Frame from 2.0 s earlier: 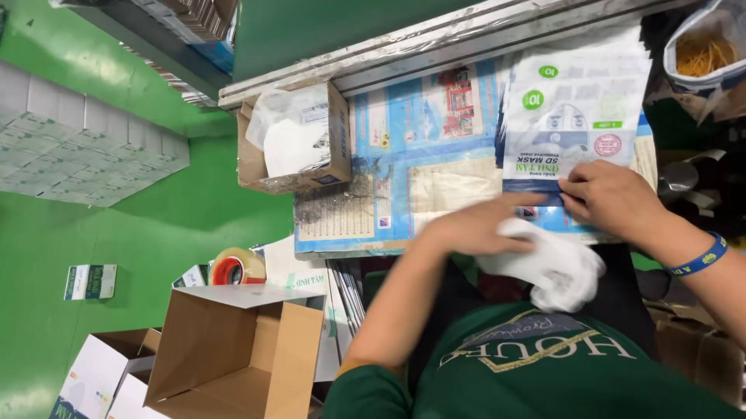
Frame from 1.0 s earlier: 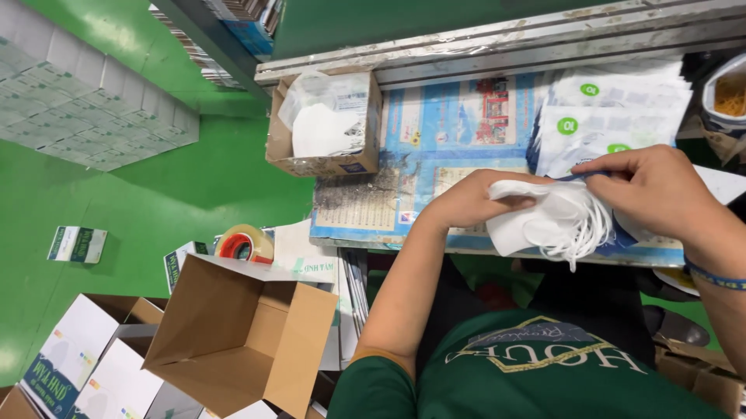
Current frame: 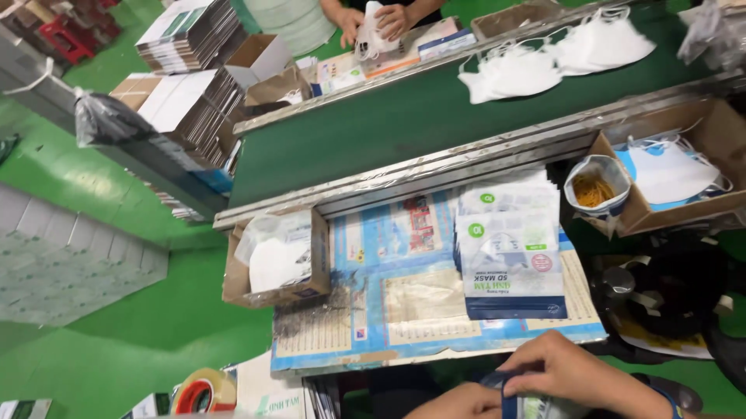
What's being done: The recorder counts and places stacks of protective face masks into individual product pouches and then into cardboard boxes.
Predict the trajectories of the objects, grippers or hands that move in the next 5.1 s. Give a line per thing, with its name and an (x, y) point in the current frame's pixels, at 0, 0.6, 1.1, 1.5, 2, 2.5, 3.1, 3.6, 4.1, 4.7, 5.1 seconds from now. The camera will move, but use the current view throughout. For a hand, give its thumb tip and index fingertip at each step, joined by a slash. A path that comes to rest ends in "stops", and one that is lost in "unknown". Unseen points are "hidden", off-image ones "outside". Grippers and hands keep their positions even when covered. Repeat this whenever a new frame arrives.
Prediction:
stack of white face masks: (511, 73) (511, 73) (511, 73) (511, 73) (444, 143) (422, 329) (423, 366) (526, 386) (478, 338) (455, 337) (433, 349)
white and blue mask pouch: (530, 404) (497, 370) (388, 269) (384, 260) stops
white and blue mask pouch: (511, 263) (511, 263) (511, 263) (511, 263) (511, 263) (511, 263) (504, 259) (506, 260) (537, 270) (519, 271) (521, 258)
left hand: (492, 413)/(498, 408) (460, 343)/(454, 342) (370, 233)/(360, 217) (403, 133)/(381, 134) (440, 166)/(426, 147) (429, 361)/(407, 317) (418, 358)/(418, 342) (526, 394)/(525, 379) (472, 330)/(481, 308) (458, 312)/(463, 305) (427, 344)/(435, 313)
right hand: (510, 397)/(497, 374) (507, 342)/(497, 339) (425, 226)/(423, 210) (450, 136)/(469, 112) (482, 164)/(481, 151) (449, 357)/(436, 315) (514, 335)/(502, 319) (524, 299)/(520, 286) (516, 301)/(504, 293) (483, 325)/(467, 292) (533, 276)/(515, 262)

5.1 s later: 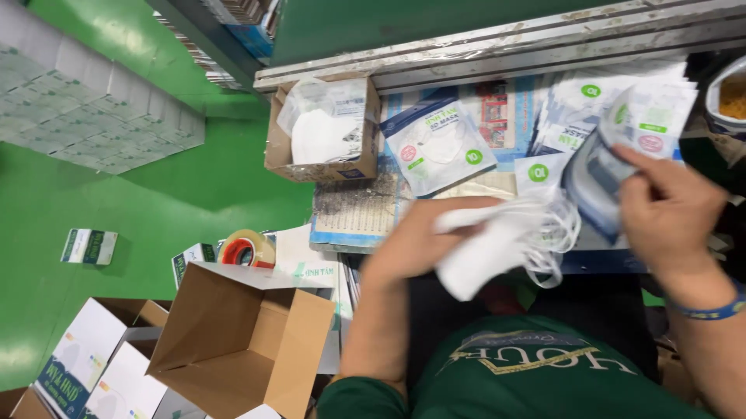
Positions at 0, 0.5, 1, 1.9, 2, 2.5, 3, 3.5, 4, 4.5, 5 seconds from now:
stack of white face masks: (504, 242) (516, 252) (509, 206) hidden hidden hidden hidden hidden hidden hidden hidden
white and blue mask pouch: (624, 157) (607, 155) (591, 176) (560, 287) (550, 279) (457, 152) (429, 129) stops
white and blue mask pouch: (545, 186) (545, 186) (545, 186) (545, 186) (545, 186) (545, 186) (545, 186) (546, 250) (592, 121) (608, 131) (608, 131)
left hand: (477, 235)/(494, 205) (468, 224)/(483, 198) (524, 200)/(527, 192) (539, 265)/(533, 223) (525, 259)/(519, 238) (455, 122)/(429, 88) (482, 187)/(471, 141) (514, 234)/(512, 196) (504, 228)/(499, 197) (531, 124)/(527, 90) outside
right hand: (627, 181)/(609, 162) (591, 193)/(576, 172) (527, 226)/(528, 183) (576, 264)/(567, 251) (568, 259)/(556, 244) (474, 121)/(492, 89) (502, 149)/(524, 99) (556, 225)/(571, 220) (571, 107)/(593, 74) outside outside

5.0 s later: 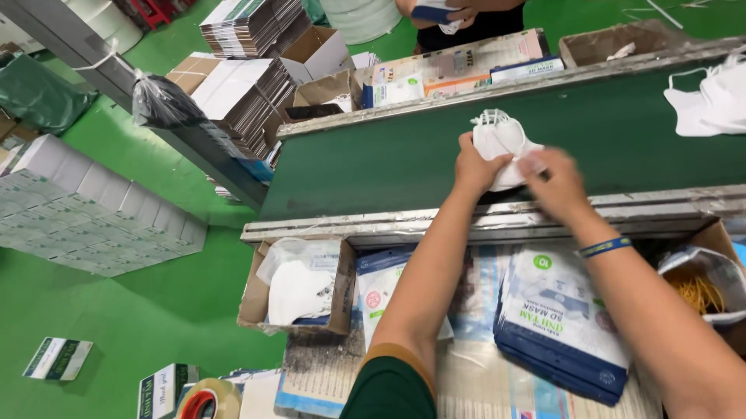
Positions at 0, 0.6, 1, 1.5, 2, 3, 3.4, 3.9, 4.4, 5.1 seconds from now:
stack of white face masks: (504, 149) (458, 413) outside outside outside (482, 388) outside hidden hidden hidden
white and blue mask pouch: (562, 320) (562, 320) (562, 320) (557, 326) (557, 327) (539, 365) outside outside outside (370, 318)
left hand: (511, 159)/(473, 136) outside/(422, 398) outside/(435, 408) outside outside/(528, 401) (490, 374)/(495, 360) outside outside (427, 405)/(423, 399) (406, 336)/(393, 308)
right hand: (524, 171)/(534, 157) outside/(474, 411) outside (568, 384)/(562, 361) (550, 367)/(554, 363) (501, 395)/(496, 358) outside outside (474, 401)/(471, 387) (436, 319)/(450, 282)

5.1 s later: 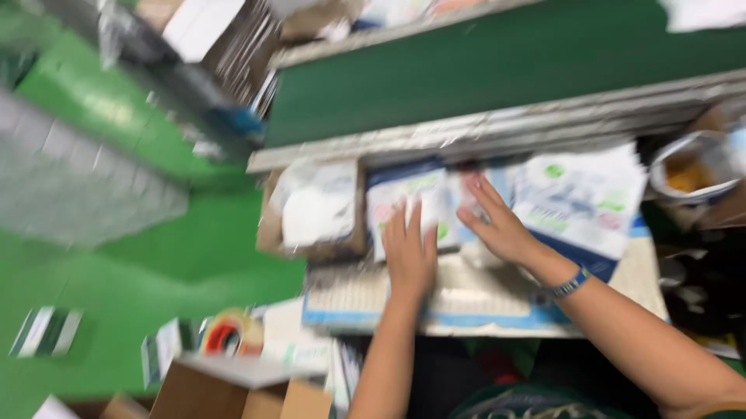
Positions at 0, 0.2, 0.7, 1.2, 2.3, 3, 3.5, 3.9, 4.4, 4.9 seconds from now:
stack of white face masks: (705, 14) (705, 14) outside (465, 69) (483, 304) (534, 336) (540, 319) (550, 324) (526, 295) (482, 285)
white and blue mask pouch: (574, 209) (574, 209) (574, 209) (574, 209) (574, 209) (574, 209) (556, 204) (563, 204) (559, 212) (547, 229)
left hand: (437, 233)/(422, 209) (473, 280)/(473, 270) (475, 280)/(476, 277) (451, 116)/(422, 123) (470, 298)/(460, 262) (491, 341)/(494, 327) (545, 311)/(542, 257) (551, 319)/(545, 293) (506, 285)/(516, 268) (493, 257)/(495, 252)
right hand: (463, 215)/(471, 183) (527, 200)/(522, 174) (612, 50)/(646, 22) (480, 107)/(494, 90) (490, 299)/(479, 272) (543, 282)/(539, 266) (544, 255)/(548, 249) (556, 242)/(558, 237) (552, 247)/(533, 236) (502, 281)/(495, 242)

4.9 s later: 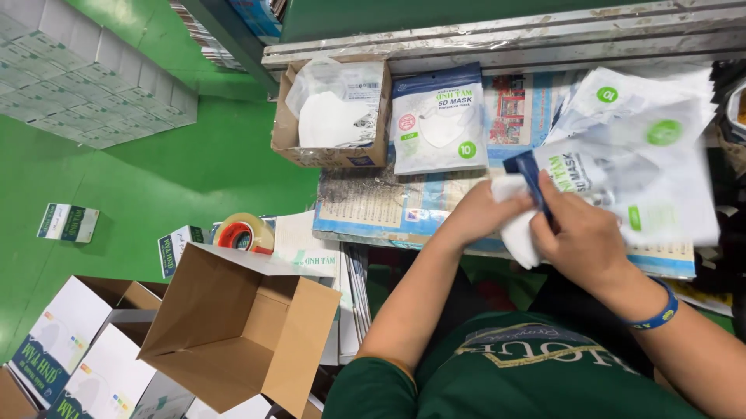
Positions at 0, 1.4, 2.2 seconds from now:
white and blue mask pouch: (606, 163) (482, 201) (423, 93)
left hand: (526, 193)/(527, 189) (482, 144)/(484, 129) (494, 179)/(491, 150)
right hand: (534, 218)/(536, 175) (514, 187)/(512, 172) (564, 231)/(530, 200)

